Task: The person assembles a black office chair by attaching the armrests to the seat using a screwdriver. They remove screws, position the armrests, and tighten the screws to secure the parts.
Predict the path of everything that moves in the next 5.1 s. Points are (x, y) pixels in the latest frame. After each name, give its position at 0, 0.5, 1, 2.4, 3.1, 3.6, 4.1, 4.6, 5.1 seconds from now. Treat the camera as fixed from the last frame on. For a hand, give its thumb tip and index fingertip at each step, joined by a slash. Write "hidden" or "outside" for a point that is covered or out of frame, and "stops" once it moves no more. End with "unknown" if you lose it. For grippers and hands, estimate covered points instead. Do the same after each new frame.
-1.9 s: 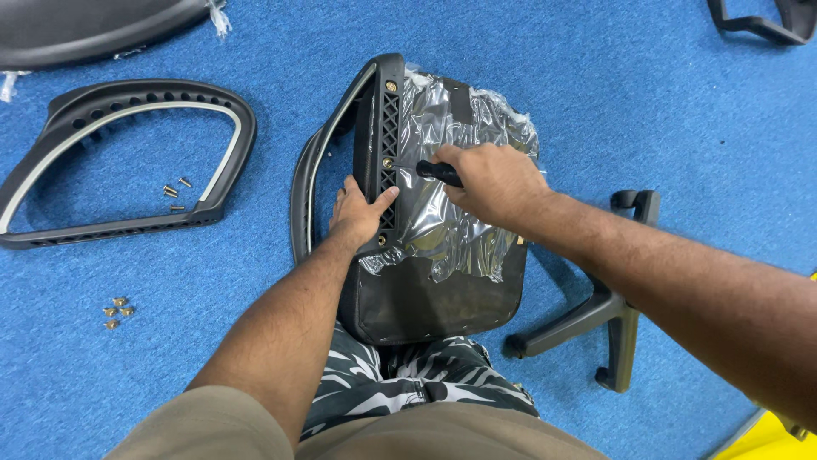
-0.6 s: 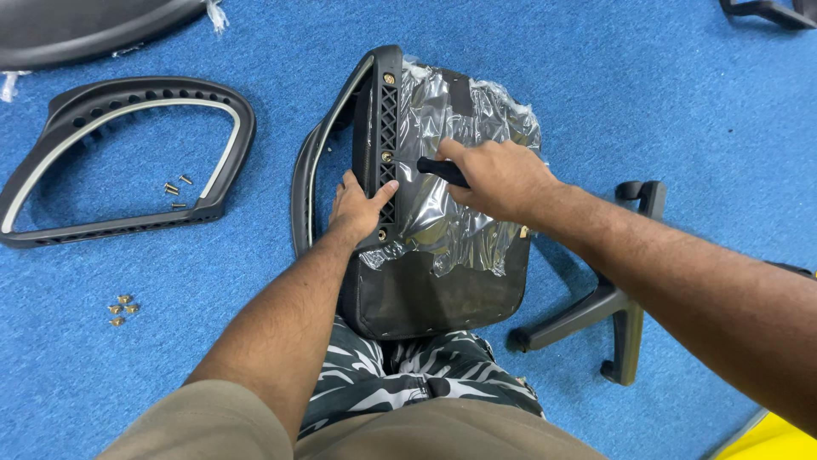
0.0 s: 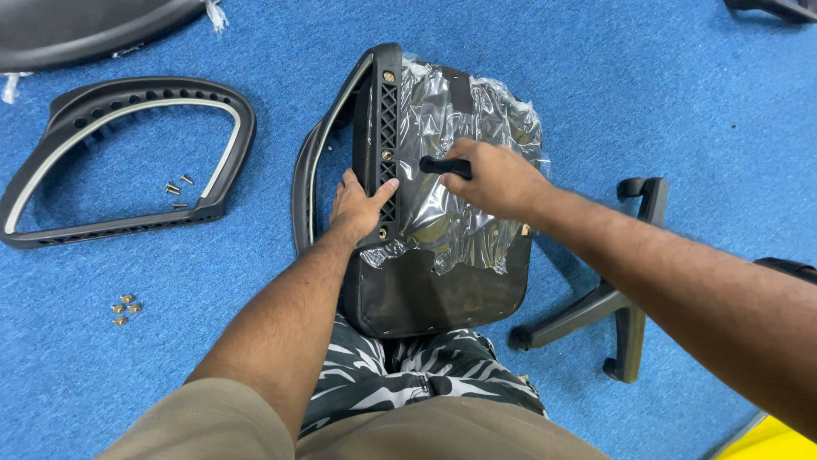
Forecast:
right hand: (450, 181)/(456, 166) (461, 152)/(452, 173) (455, 155)/(453, 176) (454, 162)/(448, 182) (457, 160)/(444, 179) (446, 168)/(454, 181) (454, 182)/(459, 168) (453, 186)/(455, 163) (467, 157)/(454, 180)

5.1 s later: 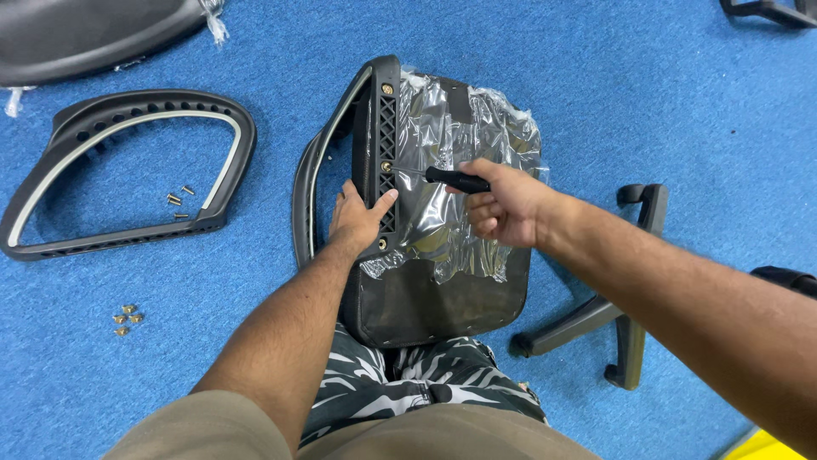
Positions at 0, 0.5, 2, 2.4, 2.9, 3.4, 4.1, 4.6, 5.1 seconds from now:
right hand: (466, 165)/(453, 188) (450, 185)/(442, 205) (466, 172)/(455, 196) (452, 183)/(461, 194) (455, 200)/(456, 186) (463, 199)/(466, 171) (467, 206)/(474, 186) (469, 200)/(469, 173) (471, 195)/(472, 184)

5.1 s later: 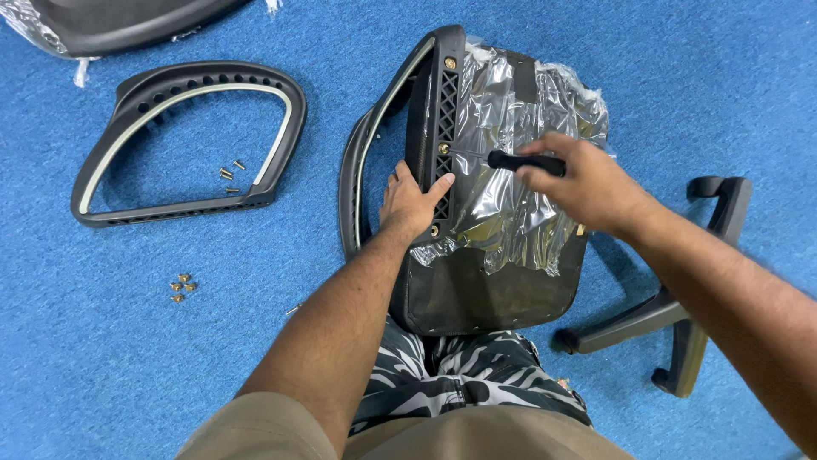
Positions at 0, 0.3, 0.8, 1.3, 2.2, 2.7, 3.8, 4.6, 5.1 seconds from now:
right hand: (526, 181)/(528, 167) (526, 162)/(532, 182) (520, 194)/(530, 168) (523, 193)/(526, 162) (535, 163)/(528, 162) (533, 191)/(526, 149) (537, 168)/(545, 154) (538, 152)/(553, 152) (537, 158)/(556, 149)

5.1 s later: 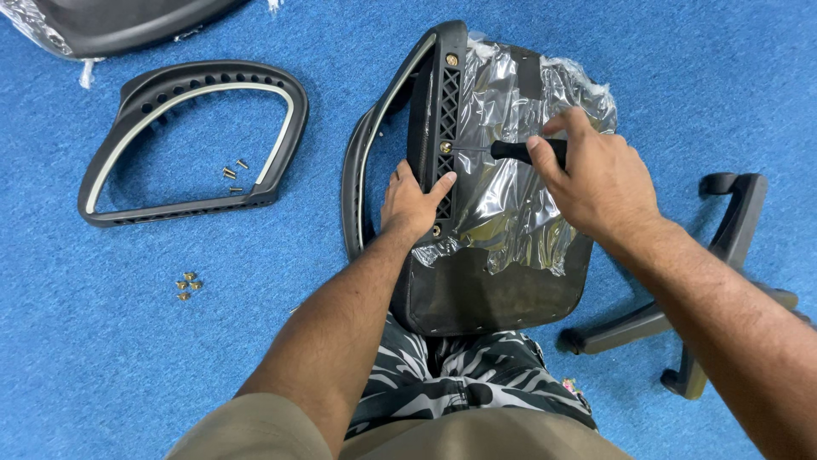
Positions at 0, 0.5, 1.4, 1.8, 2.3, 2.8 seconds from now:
right hand: (543, 153)/(564, 144) (552, 158)/(566, 149) (547, 145)/(568, 141) (531, 147)/(562, 120) (545, 147)/(579, 130) (558, 140)/(589, 131)

